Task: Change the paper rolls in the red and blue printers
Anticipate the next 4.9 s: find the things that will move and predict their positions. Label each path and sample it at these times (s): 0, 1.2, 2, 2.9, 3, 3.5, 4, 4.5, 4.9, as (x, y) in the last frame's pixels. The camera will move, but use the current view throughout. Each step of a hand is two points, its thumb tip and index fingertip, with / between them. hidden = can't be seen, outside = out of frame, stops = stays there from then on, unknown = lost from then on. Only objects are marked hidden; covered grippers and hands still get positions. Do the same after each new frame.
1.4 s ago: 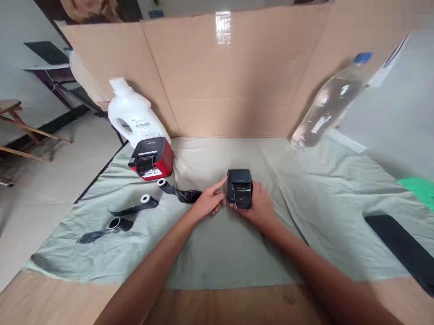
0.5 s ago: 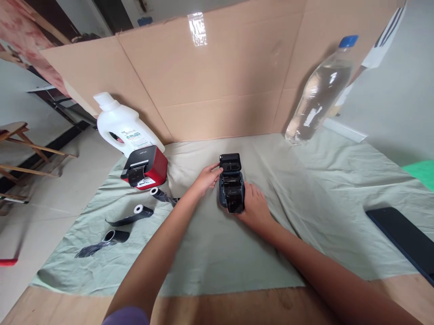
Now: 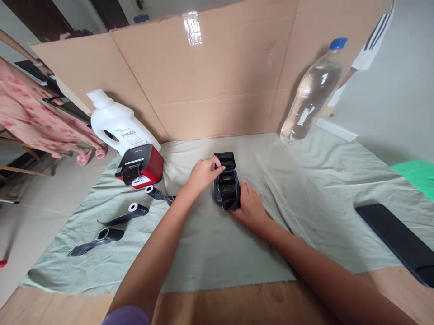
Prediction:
black paper roll with thick white end: (227, 178) (133, 230) (130, 234) stops
thin black paper roll with wide core: (110, 235) (110, 235) (110, 233) (216, 184) (218, 178) (220, 171) (225, 180) (230, 184) (227, 181)
left hand: (222, 167)/(221, 167) (137, 235)/(134, 231) (110, 236)/(91, 230) (218, 188)/(216, 186) (219, 188)/(216, 182) (210, 193)/(210, 186) (208, 198)/(214, 199) (211, 200)/(217, 200) (211, 200)/(218, 199)
right hand: (230, 202)/(236, 185) (226, 202)/(237, 181) (226, 201)/(237, 181) (220, 188)/(215, 186) (223, 180)/(219, 180) (224, 174)/(221, 174) (226, 186)/(216, 178) (226, 194)/(223, 184) (223, 189)/(220, 180)

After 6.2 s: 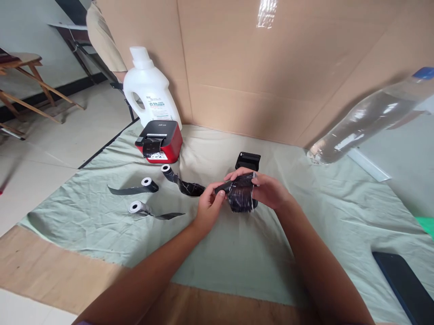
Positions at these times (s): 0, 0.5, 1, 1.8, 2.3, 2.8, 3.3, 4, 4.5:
dark blue portable printer: (244, 193) (244, 193) (244, 193) (244, 193) (244, 193) (244, 193) (244, 193) (245, 184) (245, 186)
thin black paper roll with wide core: (243, 181) (238, 177) (236, 180) (234, 189) (243, 176) (244, 179) (244, 181) (244, 177) hidden
left hand: (224, 190)/(225, 187) (223, 187)/(221, 183) (225, 191)/(224, 183) (226, 195)/(223, 175) (230, 196)/(233, 180) (231, 201)/(245, 194) (232, 203)/(246, 193) stops
right hand: (243, 178)/(232, 182) (242, 171)/(236, 178) (236, 176)/(239, 180) (234, 185)/(229, 184) (252, 175)/(245, 172) (247, 176)/(242, 176) (245, 180)/(243, 178) (249, 167)/(255, 160) (249, 183)/(253, 182)

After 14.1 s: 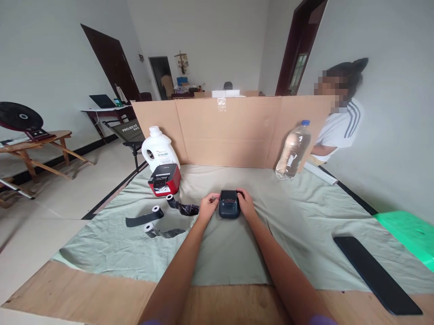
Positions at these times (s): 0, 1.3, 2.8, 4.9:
dark blue portable printer: (229, 204) (229, 205) (229, 204) (300, 192)
left hand: (221, 199)/(220, 197) (222, 197)/(218, 201) (218, 203)/(223, 197) (154, 176)/(155, 180)
right hand: (238, 193)/(236, 191) (240, 195)/(236, 189) (220, 215)/(236, 198) unknown

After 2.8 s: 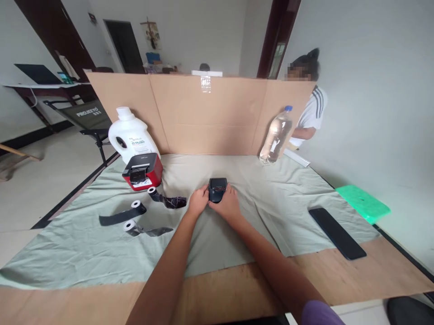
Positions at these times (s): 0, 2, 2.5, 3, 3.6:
dark blue portable printer: (218, 190) (282, 175) stops
red and black printer: (143, 172) (143, 171) (174, 157) (217, 177) (218, 178)
left hand: (207, 190)/(211, 185) (129, 167)/(131, 171) (152, 160)/(156, 155) (204, 179)/(202, 170) (205, 180)/(202, 170)

